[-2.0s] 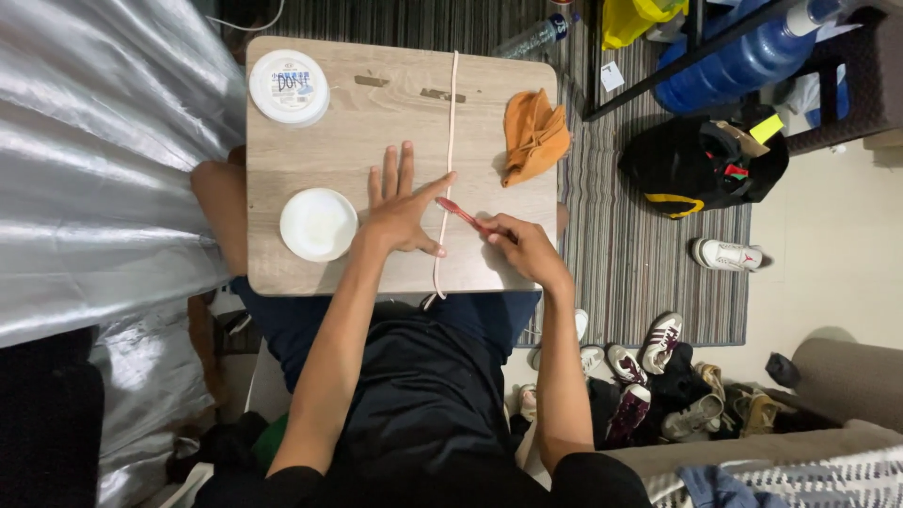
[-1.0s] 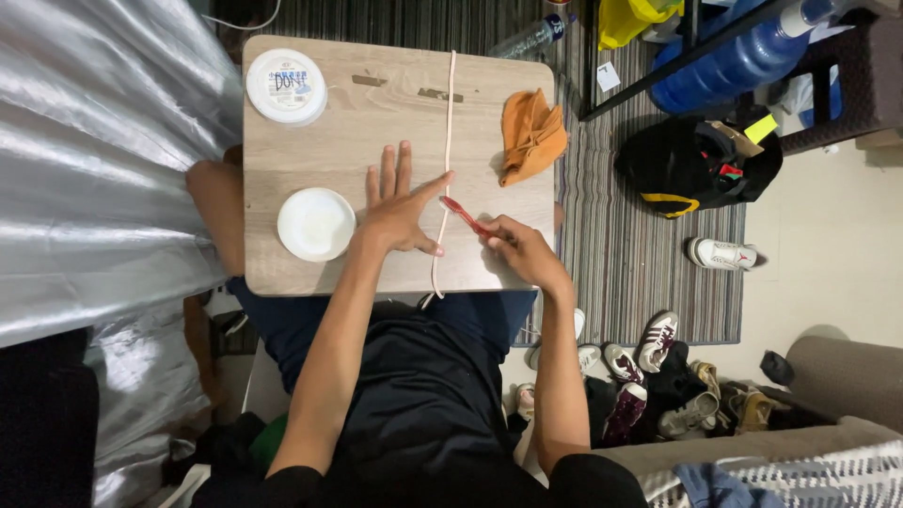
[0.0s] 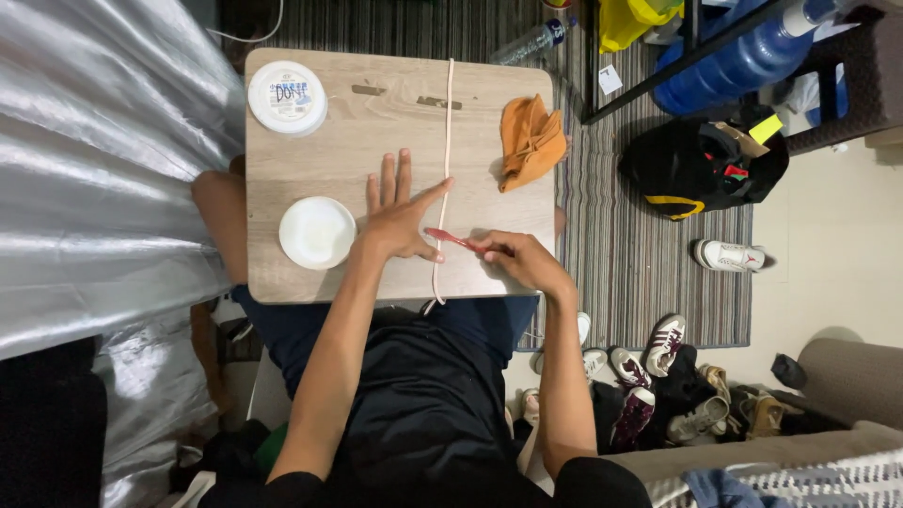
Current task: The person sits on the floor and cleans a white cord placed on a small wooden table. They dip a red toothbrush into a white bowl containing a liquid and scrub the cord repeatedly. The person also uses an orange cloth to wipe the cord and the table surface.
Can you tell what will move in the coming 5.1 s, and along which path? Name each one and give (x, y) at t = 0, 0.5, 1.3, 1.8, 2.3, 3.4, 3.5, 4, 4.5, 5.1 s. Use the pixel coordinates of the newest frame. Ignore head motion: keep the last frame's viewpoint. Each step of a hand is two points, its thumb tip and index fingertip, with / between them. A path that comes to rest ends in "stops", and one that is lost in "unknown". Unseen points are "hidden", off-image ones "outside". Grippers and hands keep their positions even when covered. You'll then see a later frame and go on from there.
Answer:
red toothbrush: (467, 244) (473, 229) (468, 225) (472, 230) (470, 231) (487, 216) (485, 214) (490, 210) (495, 217) (495, 217)
orange cloth: (531, 143) (531, 143) (531, 143) (531, 143) (531, 143) (531, 143) (531, 143) (531, 143) (526, 136) (487, 175)
left hand: (440, 262)/(451, 178) (442, 261)/(451, 178) (443, 259)/(446, 173) (443, 259)/(445, 173) (442, 258)/(446, 174) (450, 256)/(444, 172) (452, 253)/(445, 172) (455, 236)/(443, 175) (448, 215)/(440, 174) (432, 205)/(445, 179)
right hand: (483, 256)/(471, 248) (483, 241)/(473, 232) (481, 238)/(472, 231) (491, 240)/(482, 239) (493, 244)/(480, 242) (510, 229)/(501, 217) (506, 229)/(495, 216) (501, 226)/(493, 206) (528, 136)/(558, 118) (496, 198)/(490, 187)

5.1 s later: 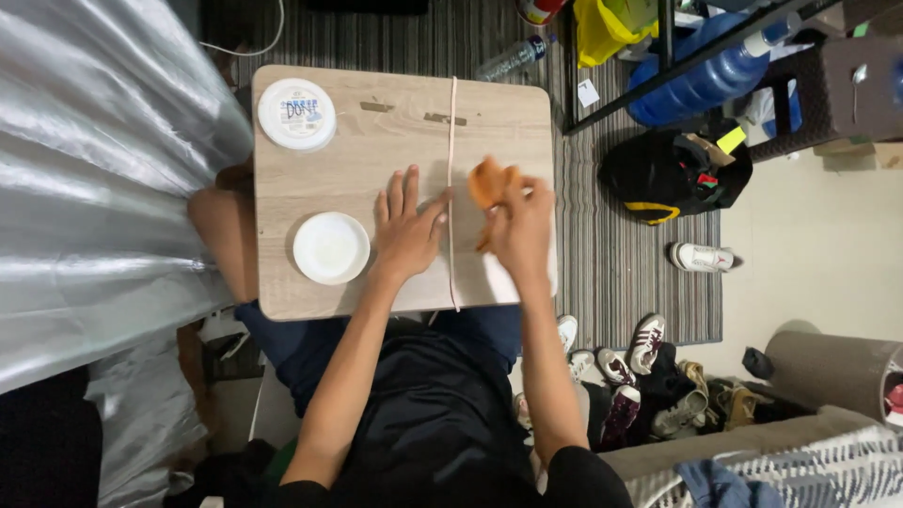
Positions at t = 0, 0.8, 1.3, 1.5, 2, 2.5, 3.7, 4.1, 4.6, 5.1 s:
orange cloth: (492, 189) (451, 228) (461, 253) (457, 220) (456, 231) (456, 235) (451, 258) (457, 312) (519, 266) (511, 282)
left hand: (440, 218)/(451, 193) (432, 222)/(448, 187) (443, 210)/(446, 186) (445, 206)/(446, 186) (449, 208)/(449, 188) (455, 214)/(454, 200) (453, 207)/(455, 197) (454, 206)/(454, 196) (493, 283)/(504, 266) (486, 276)/(497, 293)
right hand: (503, 211)/(497, 200) (447, 259)/(448, 243) (466, 278)/(466, 260) (455, 245)/(459, 216) (452, 257)/(452, 245) (450, 261)/(448, 249) (451, 286)/(452, 266) (464, 328)/(464, 320) (520, 273)/(536, 254) (526, 260)/(554, 215)

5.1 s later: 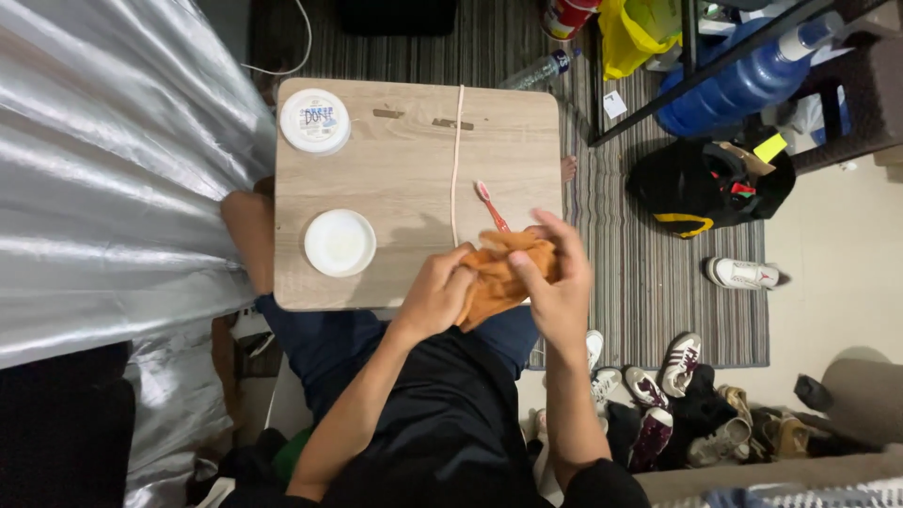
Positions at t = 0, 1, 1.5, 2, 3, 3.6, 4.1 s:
orange cloth: (501, 275) (496, 286) (494, 297) (503, 303) (503, 245) (513, 170) (516, 167)
left hand: (476, 268)/(485, 285) (477, 271)/(465, 300) (480, 277)/(468, 293) (469, 265)/(465, 301) (389, 248)/(413, 235) (380, 282)/(307, 226) (373, 273)/(301, 231)
right hand: (513, 252)/(541, 208) (488, 292)/(508, 220) (487, 284)/(488, 280) (508, 291)/(508, 300) (536, 231)/(523, 230) (534, 166)/(550, 152) (512, 218)/(531, 211)

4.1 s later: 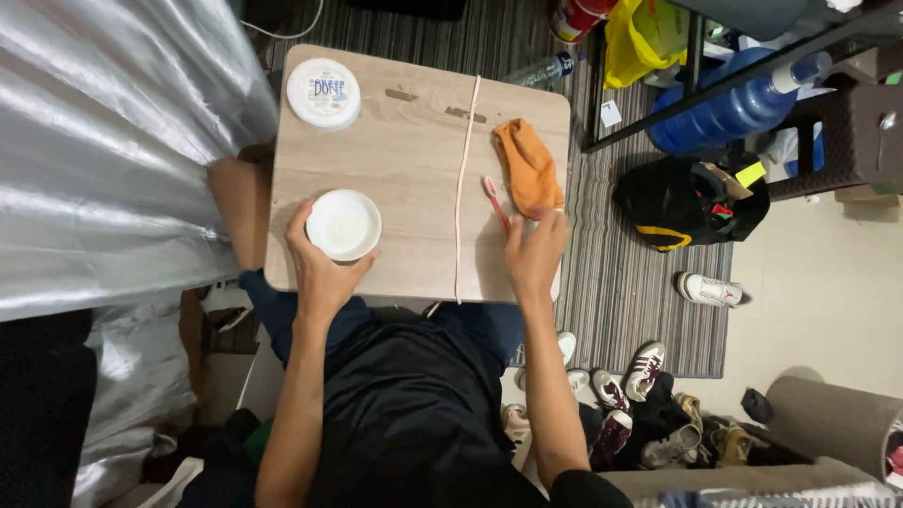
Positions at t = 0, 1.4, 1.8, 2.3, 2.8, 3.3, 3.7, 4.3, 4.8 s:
red toothbrush: (505, 222) (395, 329) (397, 329) (395, 329) (397, 315) (401, 311) (400, 311) (397, 332) (410, 320)
white bowl: (343, 224) (387, 302) (389, 310) (403, 308) (392, 311) (395, 313) (393, 311) (387, 306) (374, 273)
left hand: (374, 258)/(306, 206) (375, 259)/(400, 270) (386, 260)/(382, 284) (398, 254)/(407, 281) (386, 259)/(393, 282) (392, 264)/(398, 285) (388, 265)/(400, 281) (377, 268)/(399, 272) (354, 259)/(363, 229)
right hand: (517, 216)/(537, 211) (467, 339)/(453, 318) (466, 337)/(453, 319) (468, 334)/(450, 326) (464, 329)/(450, 315) (467, 325)/(452, 312) (465, 327)/(450, 314) (455, 342)/(439, 332) (458, 335)/(444, 323)

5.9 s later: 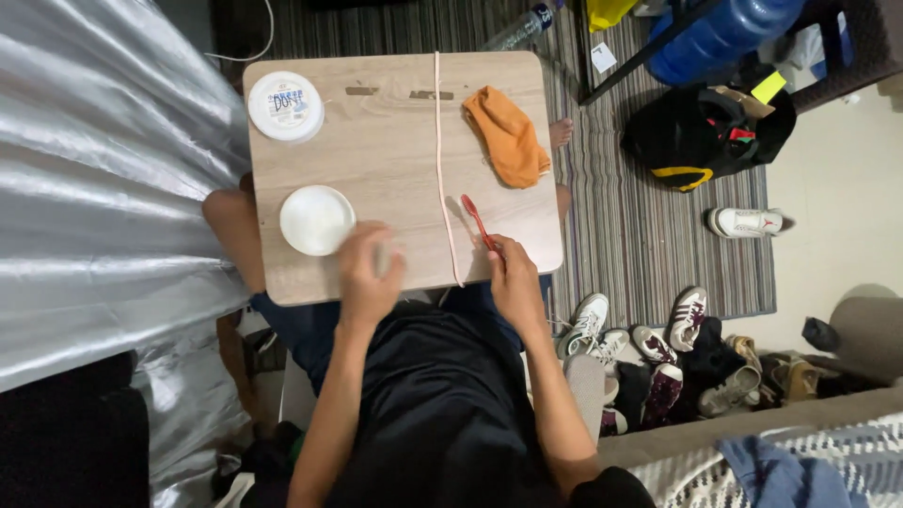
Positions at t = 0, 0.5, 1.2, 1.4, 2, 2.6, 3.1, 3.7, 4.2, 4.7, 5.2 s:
red toothbrush: (485, 236) (485, 229) (470, 240) (473, 239) (466, 227) (468, 235) (465, 233) (468, 234) (467, 220) (485, 239) (477, 250)
left hand: (401, 250)/(390, 231) (447, 219)/(438, 180) (455, 231)/(442, 181) (456, 232)/(441, 181) (457, 235)/(440, 179) stops
right hand: (492, 251)/(490, 236) (498, 244)/(488, 235) (481, 255)/(475, 237) (482, 254)/(477, 238) (474, 242)/(470, 233) (476, 252)/(472, 240) (472, 247)/(469, 236) (477, 252)/(473, 239) (473, 236)/(471, 226) (496, 255)/(487, 241) (492, 267)/(483, 251)

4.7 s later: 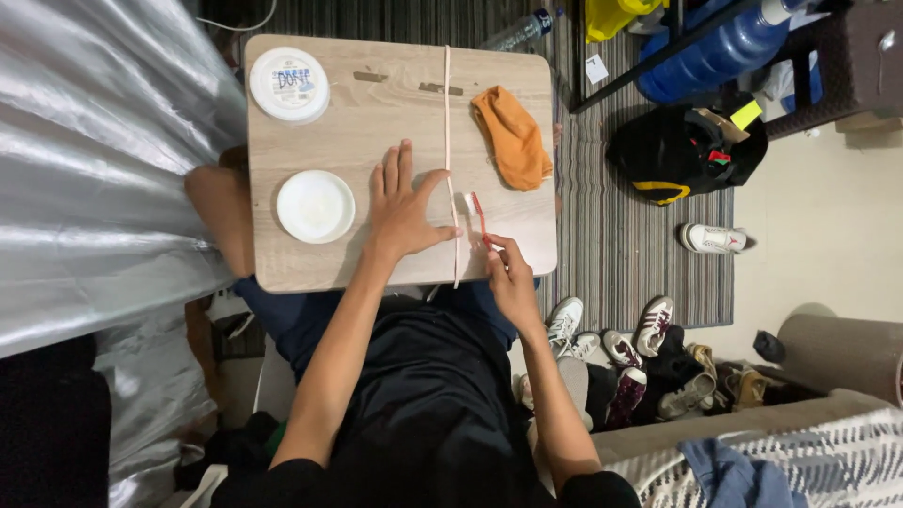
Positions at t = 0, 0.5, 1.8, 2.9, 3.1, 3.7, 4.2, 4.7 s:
right hand: (496, 254)/(487, 239) (493, 265)/(485, 249) (504, 259)/(494, 243) (486, 242)/(484, 229) (486, 255)/(484, 242) (492, 243)/(486, 232) (500, 258)/(492, 244) (512, 263)/(500, 252)

